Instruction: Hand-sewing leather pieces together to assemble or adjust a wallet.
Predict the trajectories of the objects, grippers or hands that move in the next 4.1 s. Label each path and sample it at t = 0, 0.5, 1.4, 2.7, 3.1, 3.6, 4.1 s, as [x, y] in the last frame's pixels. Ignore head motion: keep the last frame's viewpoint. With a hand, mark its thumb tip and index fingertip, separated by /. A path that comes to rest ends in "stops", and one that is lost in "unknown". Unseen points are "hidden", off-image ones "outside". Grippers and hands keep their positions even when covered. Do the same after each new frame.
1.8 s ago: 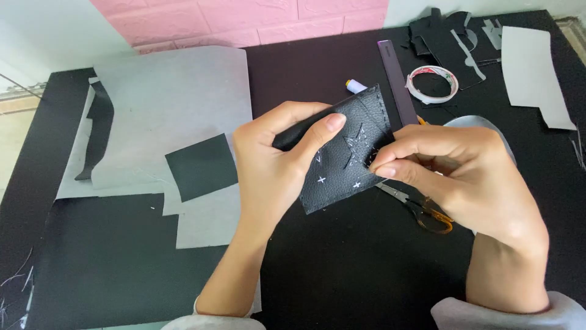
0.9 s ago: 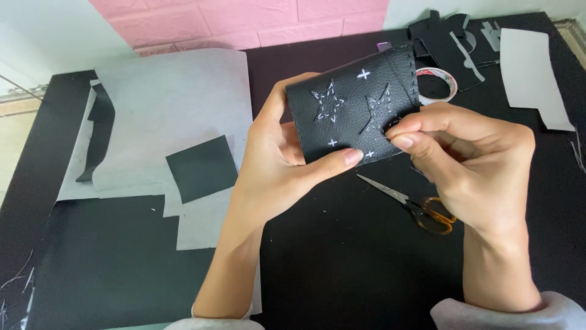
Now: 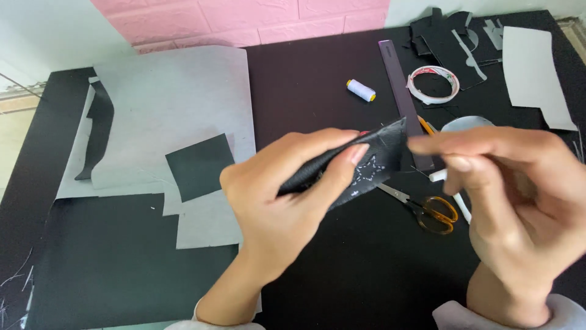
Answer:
black leather wallet with embroidered stars: [357, 167] [357, 189] [382, 182] [357, 157] [349, 146] [353, 145] [349, 142]
sewing needle with black thread: [423, 172] [404, 178] [409, 178] [414, 184] [406, 175] [404, 166] [394, 153]
left hand: [355, 145]/[352, 137] [375, 173]/[373, 164] [382, 172]/[381, 170] [394, 186]/[394, 178] [387, 168]/[378, 168] [381, 178]/[386, 169] [376, 176]/[379, 163]
right hand: [464, 148]/[461, 153] [414, 183]/[412, 176] [425, 184]/[413, 178] [429, 176]/[427, 191] [410, 188]/[408, 177] [415, 169]/[407, 192] [408, 166]/[392, 189]

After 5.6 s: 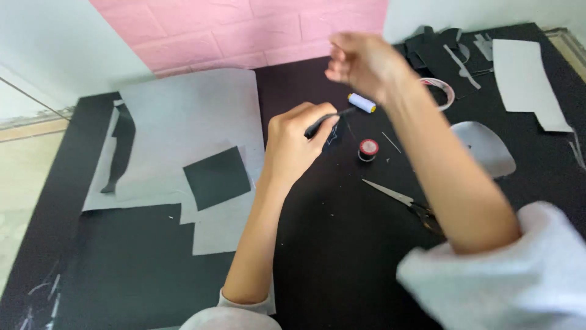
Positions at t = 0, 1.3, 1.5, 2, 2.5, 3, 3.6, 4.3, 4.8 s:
black leather wallet with embroidered stars: [327, 126] [316, 201] [316, 198] [327, 198] [340, 182] [357, 154] [355, 161] stops
sewing needle with black thread: [331, 57] hidden hidden hidden [395, 154] [427, 182] [422, 206] [412, 202] [413, 205]
left hand: [334, 115]/[333, 118] [324, 166]/[327, 167] [324, 165]/[326, 166] [339, 165]/[341, 165] [347, 157]/[347, 150] [381, 181]/[381, 179] [383, 180]/[379, 201] [383, 176]/[377, 200] [383, 174]/[375, 204]

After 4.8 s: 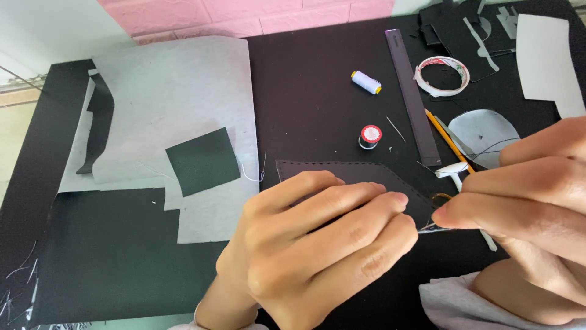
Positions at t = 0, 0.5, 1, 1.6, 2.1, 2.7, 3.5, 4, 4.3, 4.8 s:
black leather wallet with embroidered stars: [362, 177] [359, 174] [363, 176] [361, 174] [357, 170] [368, 178] [366, 175] [378, 177] stops
sewing needle with black thread: [430, 225] [425, 219] [429, 226] [426, 226] [416, 220] [445, 211] [443, 200] [448, 180] [445, 188] [444, 177]
left hand: [400, 194]/[386, 232] [399, 195]/[385, 226] [399, 193]/[388, 233] [397, 190]/[386, 231] [398, 192]/[385, 220] [402, 198]/[387, 228] [415, 198]/[398, 221] [398, 185]/[399, 209] [391, 181]/[389, 219] [399, 190]/[403, 209]
right hand: [495, 188]/[437, 208] [484, 185]/[431, 203] [499, 190]/[437, 208] [512, 179]/[431, 209] [482, 187]/[420, 202] [472, 201]/[452, 196] [455, 193]/[445, 205] [447, 192]/[439, 202] [455, 165]/[439, 178] [444, 168]/[442, 179]

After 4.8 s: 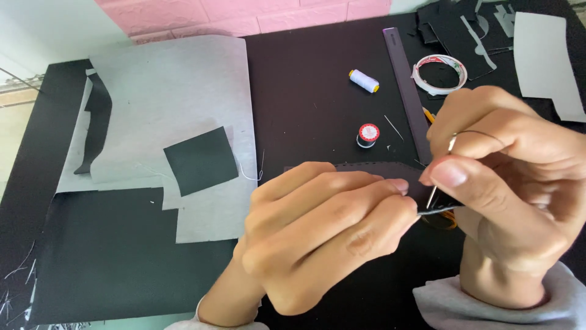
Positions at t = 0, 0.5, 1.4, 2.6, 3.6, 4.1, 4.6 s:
black leather wallet with embroidered stars: [374, 174] [374, 174] [396, 175] [403, 182] [415, 186] [362, 203] [363, 204]
sewing needle with black thread: [440, 174] [432, 179] [434, 170] [443, 195] [440, 178] [385, 129] [379, 133]
left hand: [393, 186]/[397, 205] [384, 179]/[382, 209] [378, 171]/[382, 193] [410, 193]/[399, 207] [399, 185]/[397, 192] [369, 162]/[374, 164] [372, 171]/[371, 167]
right hand: [439, 165]/[437, 176] [440, 160]/[435, 175] [460, 133]/[448, 141] [468, 161]/[448, 165] [469, 140]/[446, 147] [401, 168]/[405, 146] [399, 160]/[397, 155]

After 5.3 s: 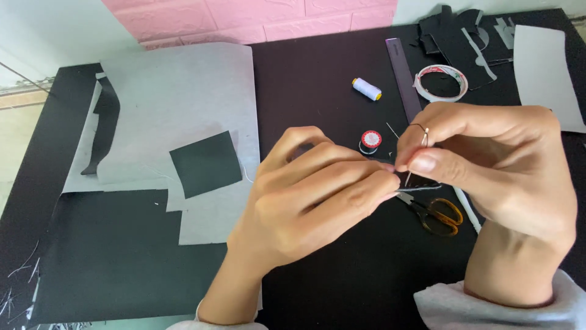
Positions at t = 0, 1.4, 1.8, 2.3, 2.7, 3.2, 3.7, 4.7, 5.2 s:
black leather wallet with embroidered stars: [385, 170] [351, 162] [350, 163] [348, 165] [346, 164] [345, 164] [346, 161] [344, 160] [341, 157]
sewing needle with black thread: [417, 157] [442, 198] [444, 205] [442, 198] [441, 192] [434, 184] [437, 188] [431, 192] [444, 182]
left hand: [394, 169]/[383, 180] [383, 196]/[395, 206] [380, 200]/[396, 209] [378, 198]/[393, 206] [378, 197]/[392, 209] [382, 192]/[392, 209] [393, 194]/[398, 207] [385, 189]/[393, 201] [380, 193]/[392, 196]
right hand: [409, 155]/[408, 159] [446, 194]/[427, 202] [446, 201]/[433, 208] [441, 198]/[424, 204] [446, 185]/[427, 194] [442, 171]/[429, 194] [433, 183]/[434, 206] [458, 163]/[448, 174] [443, 180]/[439, 184]

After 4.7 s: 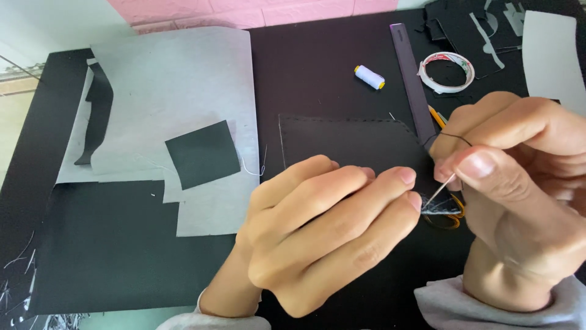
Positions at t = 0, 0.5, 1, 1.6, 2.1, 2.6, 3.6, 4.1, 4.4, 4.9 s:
black leather wallet with embroidered stars: [353, 152] [349, 150] [354, 179] [343, 200] [342, 203] [346, 202] [347, 205] [350, 204] [359, 199] [360, 208]
sewing needle with black thread: [443, 187] [458, 177] [378, 124] hidden hidden hidden hidden hidden hidden hidden
left hand: [398, 185]/[405, 198] [393, 190]/[405, 193] [367, 139]/[367, 134] [345, 176]/[345, 171] [343, 179]/[345, 176] [344, 179]/[345, 176] [349, 182]/[351, 178] [349, 180]/[350, 177] [352, 180]/[347, 163] [364, 204]/[362, 174]
right hand: [474, 156]/[462, 168] [458, 175]/[453, 179] [386, 161]/[380, 144] [362, 173]/[357, 179] [357, 176]/[357, 185] [355, 175]/[353, 174] [356, 179]/[353, 177] [358, 177]/[355, 177] [366, 169]/[362, 175] [372, 165]/[373, 178]

